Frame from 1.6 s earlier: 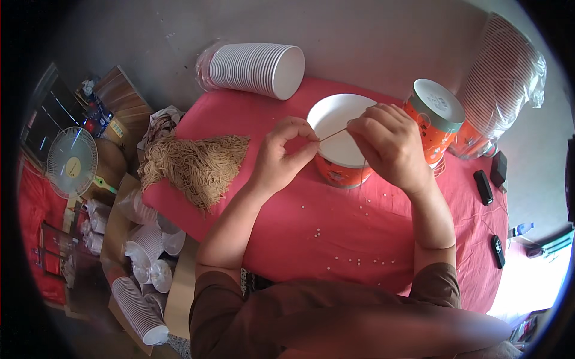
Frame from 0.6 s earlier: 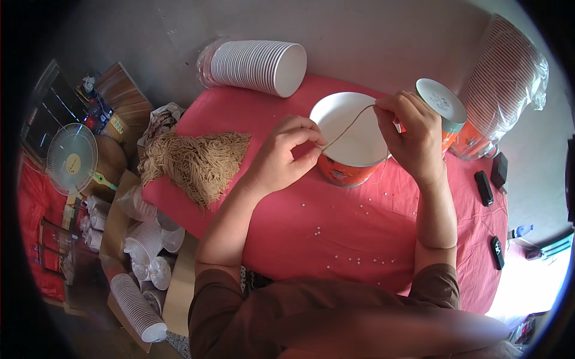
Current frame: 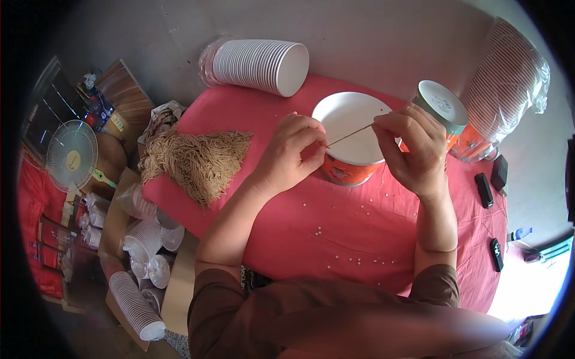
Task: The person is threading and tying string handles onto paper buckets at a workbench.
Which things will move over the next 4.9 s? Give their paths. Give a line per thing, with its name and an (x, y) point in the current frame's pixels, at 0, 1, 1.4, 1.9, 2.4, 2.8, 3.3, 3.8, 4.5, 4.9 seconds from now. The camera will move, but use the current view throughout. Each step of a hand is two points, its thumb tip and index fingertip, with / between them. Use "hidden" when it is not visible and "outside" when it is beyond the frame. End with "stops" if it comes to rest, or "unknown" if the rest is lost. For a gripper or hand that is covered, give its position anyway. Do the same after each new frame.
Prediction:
orange paper bucket: (351, 142) (344, 128) (328, 133) (338, 129) (335, 127) (336, 128) (343, 122) (372, 112) (375, 115) (365, 117)
piece of tan string: (361, 130) (358, 119) (359, 126) (392, 99) (384, 113) (358, 131) (350, 113) (394, 106) (398, 109) (374, 114)
left hand: (319, 148)/(320, 143) (310, 130)/(307, 123) (283, 114)/(283, 106) (318, 147)/(317, 142) (310, 142)/(311, 134) (317, 147)/(319, 132) (323, 150)/(324, 143) (322, 157)/(331, 149) (326, 161)/(333, 152) (325, 156)/(332, 148)
right hand: (377, 128)/(383, 125) (395, 134)/(391, 125) (403, 145)/(390, 137) (410, 124)/(411, 114) (428, 176)/(432, 159) (385, 156)/(383, 146) (362, 144)/(358, 139) (363, 153)/(365, 152) (359, 158)/(365, 158) (348, 161)/(350, 157)

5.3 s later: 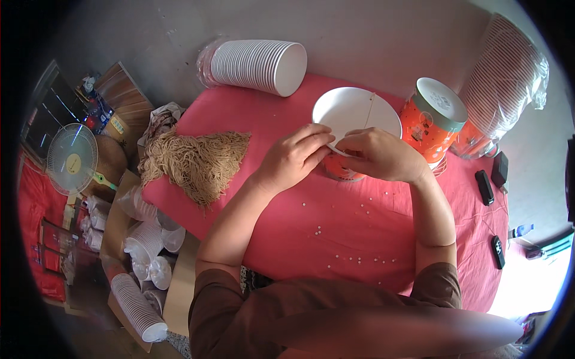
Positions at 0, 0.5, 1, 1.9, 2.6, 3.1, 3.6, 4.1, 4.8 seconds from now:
piece of tan string: (368, 118) (370, 118) (374, 116) (334, 134) (333, 135) (343, 139) (337, 136) (340, 130) (333, 141)
left hand: (323, 148)/(329, 139) (330, 154)/(325, 146) (310, 136)/(308, 136) (324, 142)/(325, 138) (323, 140)/(324, 138) (337, 144)/(338, 138) (321, 135)/(325, 138) (326, 140)/(328, 135) (325, 144)/(329, 140)
right hand: (343, 164)/(348, 157) (341, 156)/(341, 150) (351, 144)/(347, 140) (341, 141)/(337, 131) (342, 130)/(347, 127) (346, 131)/(341, 122) (345, 138)/(345, 129) (361, 127)/(359, 124) (343, 140)/(341, 136)

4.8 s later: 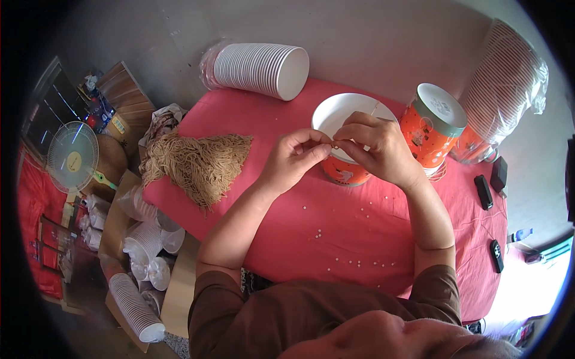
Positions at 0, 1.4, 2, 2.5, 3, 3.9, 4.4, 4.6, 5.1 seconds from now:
piece of tan string: (334, 144) (333, 145) (330, 146) (330, 144) (330, 143) (334, 142) (328, 150) (331, 151) (344, 136)
right hand: (345, 144)/(342, 140) (340, 144)/(338, 145) (339, 146)/(336, 142) (338, 148)/(336, 142) (342, 144)/(341, 140) (351, 145)/(349, 140) (345, 150)/(345, 144) (342, 153)/(341, 145) (365, 129)/(367, 125)

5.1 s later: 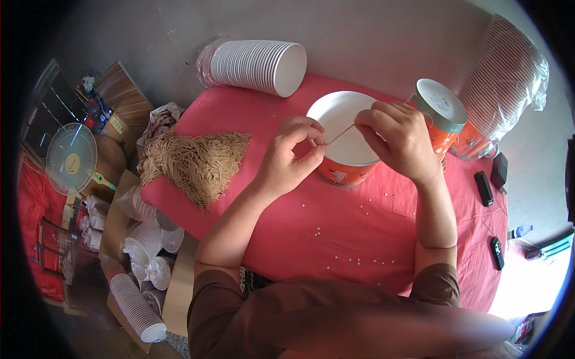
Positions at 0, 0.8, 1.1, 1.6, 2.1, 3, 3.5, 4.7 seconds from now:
orange paper bucket: (346, 139) (353, 139) (344, 140) (340, 151) (340, 153) (444, 83) (430, 114) (426, 122)
piece of tan string: (342, 133) (361, 120) (356, 116) (423, 150) stops
left hand: (323, 149)/(319, 145) (324, 157)/(320, 144) (313, 154)/(312, 139) (302, 127)/(301, 121) (293, 115)/(300, 110) (313, 150)/(313, 146) stops
right hand: (363, 126)/(366, 121) (389, 105)/(391, 103) (387, 108)/(389, 103) (387, 160)/(387, 140) (382, 195)/(376, 143) (487, 61)/(477, 84) (468, 92)/(462, 116) (466, 103)/(458, 135)

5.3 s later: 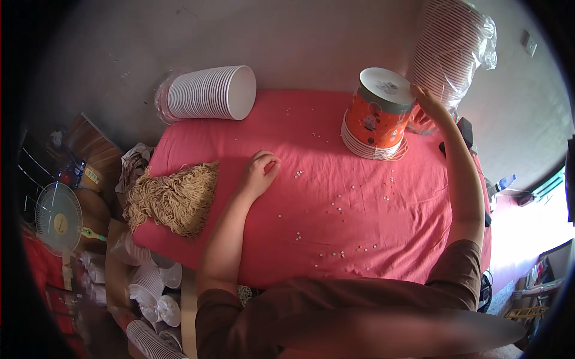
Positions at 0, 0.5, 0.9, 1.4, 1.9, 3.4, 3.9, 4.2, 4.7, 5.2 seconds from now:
stack of paper buckets in plastic sleeve: (207, 93) (207, 93) (202, 96) (203, 98) (192, 121) (203, 110) (203, 109) (203, 108) (202, 108) (196, 113)
orange paper bucket: hidden hidden hidden hidden hidden (247, 118) (252, 114) (257, 113) (277, 125) (297, 161)
left hand: (278, 164)/(277, 162) (274, 161)/(273, 157) (240, 145)/(234, 134) (238, 141)/(234, 133) (147, 132)/(131, 139) (228, 118)/(199, 95) unknown
right hand: (414, 84)/(411, 96) (297, 121)/(295, 111) (225, 122)/(231, 109) (231, 110)/(232, 112) (237, 137)/(233, 138) (233, 156)/(234, 149) (238, 145)/(243, 145) (249, 144)/(252, 143) (298, 141)/(297, 135) (321, 199)/(315, 193)

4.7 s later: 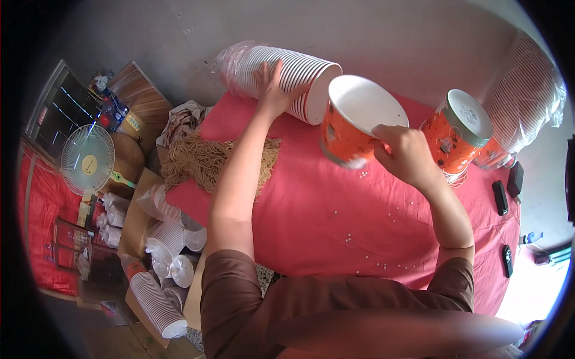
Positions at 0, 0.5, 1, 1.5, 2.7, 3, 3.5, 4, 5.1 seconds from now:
orange paper bucket: (361, 121) (378, 167) stops
left hand: (308, 89)/(278, 59) (263, 104)/(257, 90) (240, 147)/(239, 145) (250, 152)/(248, 148) (369, 244)/(370, 242) (357, 236)/(358, 231) (347, 235)/(354, 223) (347, 233)/(351, 224) (318, 186)/(315, 183)
right hand: (380, 145)/(380, 139) (390, 211)/(387, 205) (371, 228)/(370, 212) (371, 227)/(368, 211) (370, 226)/(367, 206) (373, 228)/(368, 206) (371, 243)/(357, 229) (371, 242)/(358, 229) (361, 217)/(362, 199)

